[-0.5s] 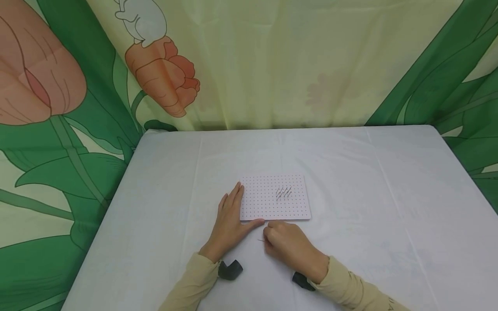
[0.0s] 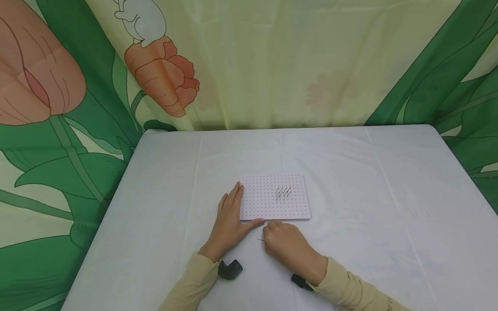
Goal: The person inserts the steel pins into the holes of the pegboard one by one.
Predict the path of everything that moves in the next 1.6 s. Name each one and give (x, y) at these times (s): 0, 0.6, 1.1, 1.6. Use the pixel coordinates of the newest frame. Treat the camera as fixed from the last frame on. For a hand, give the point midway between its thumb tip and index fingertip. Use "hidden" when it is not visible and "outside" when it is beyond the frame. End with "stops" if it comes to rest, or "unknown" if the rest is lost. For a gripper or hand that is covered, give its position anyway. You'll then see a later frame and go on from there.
steel pin: (262, 239) (262, 237) (269, 231) (276, 217)
right hand: (273, 237) (271, 235) (272, 233) (280, 218)

